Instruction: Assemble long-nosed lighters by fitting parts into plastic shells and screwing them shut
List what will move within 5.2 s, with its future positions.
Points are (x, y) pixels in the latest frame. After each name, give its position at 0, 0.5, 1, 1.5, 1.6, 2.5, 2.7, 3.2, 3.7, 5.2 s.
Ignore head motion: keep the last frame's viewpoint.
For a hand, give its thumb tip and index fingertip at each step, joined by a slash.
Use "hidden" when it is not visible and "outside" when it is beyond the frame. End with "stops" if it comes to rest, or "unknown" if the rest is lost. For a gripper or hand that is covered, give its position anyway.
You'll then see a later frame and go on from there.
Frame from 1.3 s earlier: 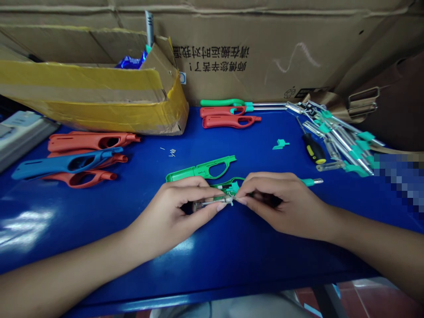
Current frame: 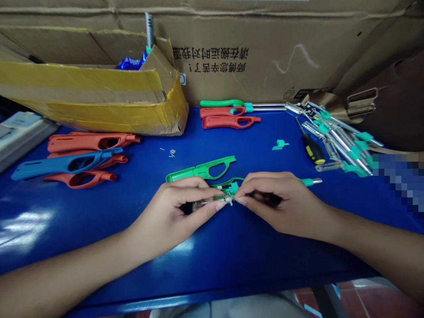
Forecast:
clear lighter fuel tank: (211, 202) (211, 202) (213, 204) (212, 201) (212, 201) (205, 196) (205, 196) (203, 198) (202, 199) (212, 193)
left hand: (223, 205)/(230, 200) (223, 205)/(231, 198) (222, 208)/(233, 197) (222, 204)/(230, 194) (223, 204)/(231, 195) (214, 203)/(222, 191) (213, 203)/(221, 194) (208, 200)/(217, 195) (209, 201)/(217, 197) (207, 200)/(220, 189)
right hand: (241, 199)/(237, 204) (241, 199)/(237, 205) (237, 202)/(235, 206) (241, 199)/(238, 205) (240, 198)/(239, 207) (241, 206)/(226, 186) (242, 201)/(227, 187) (242, 200)/(226, 186) (244, 197)/(225, 187) (247, 219)/(221, 191)

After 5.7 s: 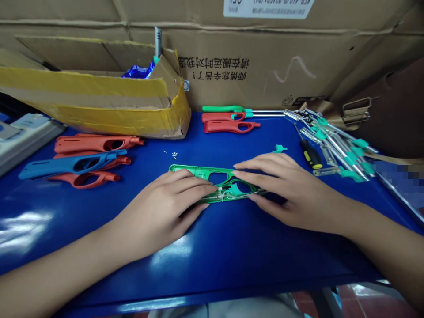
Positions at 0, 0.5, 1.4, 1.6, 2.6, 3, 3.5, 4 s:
left hand: (206, 203)/(220, 192) (205, 208)/(229, 197) (208, 211)/(232, 198) (206, 210)/(231, 198) (206, 210)/(234, 198) (205, 210)/(233, 199) (202, 209)/(230, 196) (213, 203)/(221, 190)
right hand: (253, 195)/(233, 178) (245, 196)/(242, 198) (248, 194)/(245, 198) (251, 197)/(246, 201) (250, 199)/(250, 207) (250, 200)/(246, 207) (249, 199)/(246, 207) (252, 177)/(243, 177)

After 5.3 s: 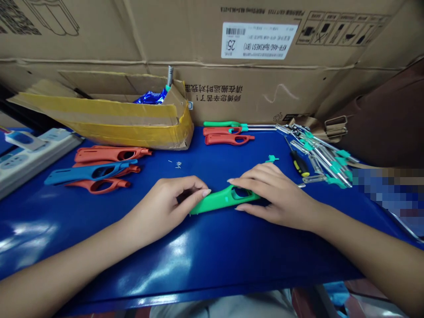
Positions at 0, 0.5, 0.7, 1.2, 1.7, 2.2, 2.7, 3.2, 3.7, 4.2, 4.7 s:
green lighter body with metal nozzle: (233, 200) (233, 199) (232, 200) (231, 199) (231, 201) (230, 202) (230, 205) (230, 198) (229, 207) (230, 204) (230, 213)
green shell cover half: (221, 199) (224, 195) (223, 196) (222, 198) (223, 199) (223, 198) (223, 201) (223, 195) (223, 205) (223, 204) (222, 214)
left hand: (211, 193)/(210, 200) (211, 208)/(218, 190) (210, 208)/(218, 193) (210, 210)/(216, 196) (211, 211)/(216, 196) (211, 210)/(217, 196) (214, 213)/(221, 204) (212, 206)/(217, 202) (217, 216)/(222, 208) (223, 194)/(226, 203) (223, 230)/(231, 213)
right hand: (240, 210)/(229, 184) (242, 203)/(235, 186) (241, 204)/(233, 189) (238, 204)/(231, 190) (238, 205)/(233, 192) (245, 207)/(231, 197) (243, 209)/(237, 207) (243, 203)/(245, 200) (239, 215)/(239, 210) (237, 220)/(229, 190) (240, 222)/(231, 213)

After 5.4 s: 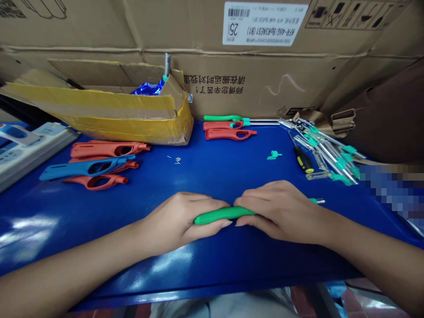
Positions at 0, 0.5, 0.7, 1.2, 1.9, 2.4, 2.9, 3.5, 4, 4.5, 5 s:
green lighter body with metal nozzle: (231, 213) (226, 204) (227, 202) (210, 179) (221, 194) (221, 200) (218, 199) (219, 203) (219, 199) (227, 179) (229, 186)
green shell cover half: (224, 212) (218, 204) (219, 200) (200, 179) (211, 194) (212, 199) (208, 199) (210, 202) (209, 199) (219, 179) (222, 185)
left hand: (227, 225)/(235, 219) (218, 215)/(230, 201) (217, 211)/(230, 201) (202, 189)/(206, 185) (214, 204)/(218, 201) (210, 210)/(217, 205) (213, 207)/(210, 213) (210, 212)/(216, 210) (213, 207)/(215, 211) (207, 191)/(214, 174) (206, 194)/(212, 179)
right hand: (238, 223)/(239, 216) (247, 208)/(257, 209) (244, 208)/(249, 203) (268, 175)/(265, 170) (244, 202)/(243, 191) (248, 199)/(248, 202) (247, 198)/(246, 202) (246, 200)/(249, 206) (247, 199)/(244, 200) (260, 175)/(259, 172) (258, 184)/(263, 183)

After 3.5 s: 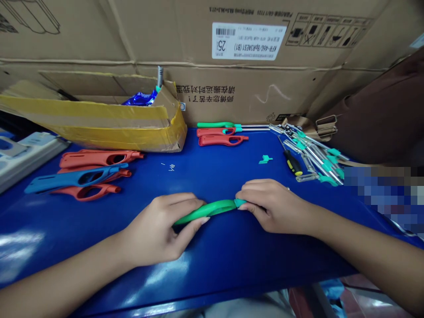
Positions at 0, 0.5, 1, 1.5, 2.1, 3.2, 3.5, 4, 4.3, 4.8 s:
green lighter body with metal nozzle: (213, 208) (213, 205) (220, 185) (223, 191) (221, 190) (218, 200) (218, 200) (232, 196) stops
green shell cover half: (204, 208) (203, 205) (213, 185) (216, 190) (215, 190) (213, 201) (213, 201) (225, 196) stops
black and yellow screwdriver: (291, 161) (291, 161) (291, 161) (291, 161) (290, 150) (204, 181) (204, 180) (245, 152) (253, 154) (250, 159)
small silver screw: hidden hidden hidden hidden hidden hidden (168, 175) (195, 155) (203, 163) (198, 175)
left hand: (204, 219)/(210, 216) (207, 213)/(208, 217) (201, 197)/(207, 181) (200, 200)/(206, 185) (195, 195)/(203, 187) (199, 214)/(208, 200) (200, 214)/(209, 198) (204, 210)/(214, 194) (207, 193)/(210, 188) (202, 183)/(209, 185)
right hand: (240, 204)/(242, 210) (240, 204)/(238, 204) (252, 179)/(251, 177) (251, 188)/(255, 187) (287, 157)/(295, 153) (210, 182)/(214, 181) (211, 181)/(215, 180) (246, 147)/(248, 149) (256, 146)/(257, 154) (257, 150)/(251, 154)

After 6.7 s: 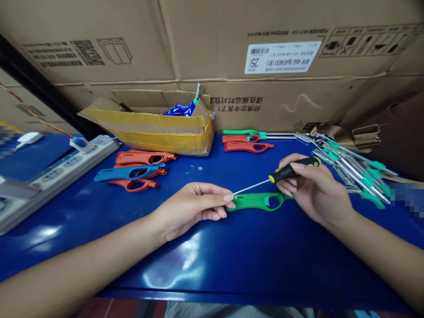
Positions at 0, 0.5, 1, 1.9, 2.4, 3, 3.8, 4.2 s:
black and yellow screwdriver: (285, 173) (315, 164) (301, 186) (302, 191) (300, 193) (304, 192) (271, 161) (257, 171)
small silver screw: (235, 195) (234, 206) (237, 210) (237, 213) (238, 213) (239, 211) (225, 204) (220, 207)
left hand: (236, 197)/(235, 197) (231, 207)/(234, 210) (235, 212)/(236, 215) (234, 215)/(235, 219) (235, 215)/(238, 220) (239, 212)/(238, 215) (233, 213)/(240, 194) (234, 215)/(240, 197)
right hand: (288, 164)/(283, 167) (318, 163)/(309, 158) (295, 183)/(314, 172) (292, 195)/(315, 178) (291, 198)/(310, 180) (300, 200)/(314, 178) (254, 167)/(280, 136) (243, 181)/(253, 142)

